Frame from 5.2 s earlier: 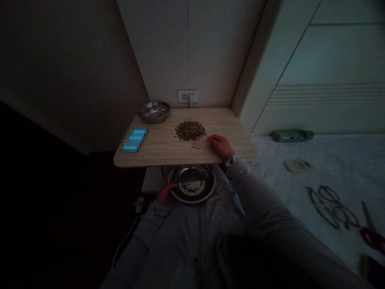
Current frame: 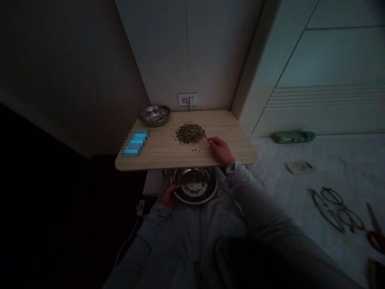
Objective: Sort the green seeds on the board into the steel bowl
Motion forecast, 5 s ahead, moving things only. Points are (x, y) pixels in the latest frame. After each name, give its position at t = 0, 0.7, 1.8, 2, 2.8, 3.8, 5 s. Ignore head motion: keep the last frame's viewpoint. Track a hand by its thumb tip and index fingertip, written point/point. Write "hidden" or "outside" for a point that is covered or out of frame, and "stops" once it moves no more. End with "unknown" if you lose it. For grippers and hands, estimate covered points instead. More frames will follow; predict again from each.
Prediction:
clear plastic semicircular protractor: (203, 144) (200, 147) (198, 149) (199, 149) (199, 148) (199, 149) (199, 153)
right hand: (209, 142)/(206, 142) (208, 145)/(206, 144) (207, 147)/(204, 146) (207, 147)/(204, 147) (208, 146)/(205, 146) (207, 147)/(204, 147) (207, 150)/(204, 151)

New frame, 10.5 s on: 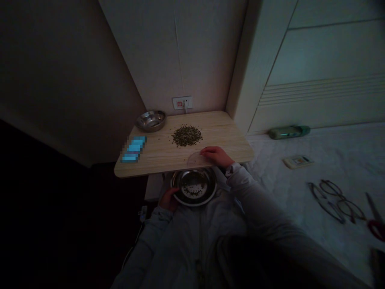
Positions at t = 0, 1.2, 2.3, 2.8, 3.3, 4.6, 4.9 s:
clear plastic semicircular protractor: (196, 158) (199, 160) (188, 156) (188, 162) (191, 157) (198, 143) (196, 144)
right hand: (203, 154)/(200, 155) (204, 155)/(202, 157) (195, 152)/(191, 152) (194, 156)/(192, 157) (197, 152)/(195, 154) (204, 143)/(201, 140) (203, 144)/(200, 141)

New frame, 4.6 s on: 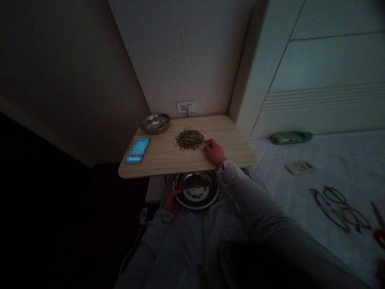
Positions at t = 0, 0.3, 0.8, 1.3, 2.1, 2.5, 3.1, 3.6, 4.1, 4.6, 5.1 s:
clear plastic semicircular protractor: (202, 146) (199, 147) (198, 149) (195, 152) (196, 155) (196, 158) (197, 158) (198, 155) (200, 158) (205, 164) (205, 164)
left hand: (183, 190)/(184, 186) (183, 191)/(183, 188) (183, 190)/(183, 187) (183, 190)/(183, 187) (183, 191)/(183, 186) (183, 190)/(185, 183) (183, 191)/(184, 186) (184, 198)/(184, 184) stops
right hand: (207, 147)/(204, 144) (206, 147)/(203, 145) (205, 149)/(202, 147) (204, 152)/(201, 150) (205, 154)/(201, 153) (204, 157)/(201, 156) (205, 156)/(203, 155) (207, 156)/(205, 153) (208, 158)/(207, 156) (212, 162)/(211, 161) (213, 163)/(211, 161)

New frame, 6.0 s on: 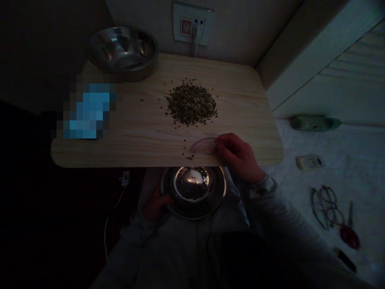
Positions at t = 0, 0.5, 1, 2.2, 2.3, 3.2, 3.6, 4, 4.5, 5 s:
clear plastic semicircular protractor: (205, 147) (204, 146) (204, 148) (203, 150) (204, 154) (209, 150) (219, 142) (214, 148) (210, 146) (203, 152)
left hand: (174, 199)/(175, 174) (174, 196)/(175, 173) (175, 196)/(178, 182) (175, 194)/(177, 180) (175, 194)/(177, 182) (175, 193)/(177, 184) (175, 193)/(178, 181) (175, 193)/(177, 181) (175, 192)/(177, 184) unknown
right hand: (219, 150)/(216, 145) (218, 149)/(213, 143) (218, 150)/(212, 143) (218, 154)/(212, 146) (219, 158)/(213, 150) (223, 157)/(219, 148) (233, 152)/(229, 143) (226, 156)/(223, 148) (223, 153)/(219, 145) (217, 159)/(213, 151)

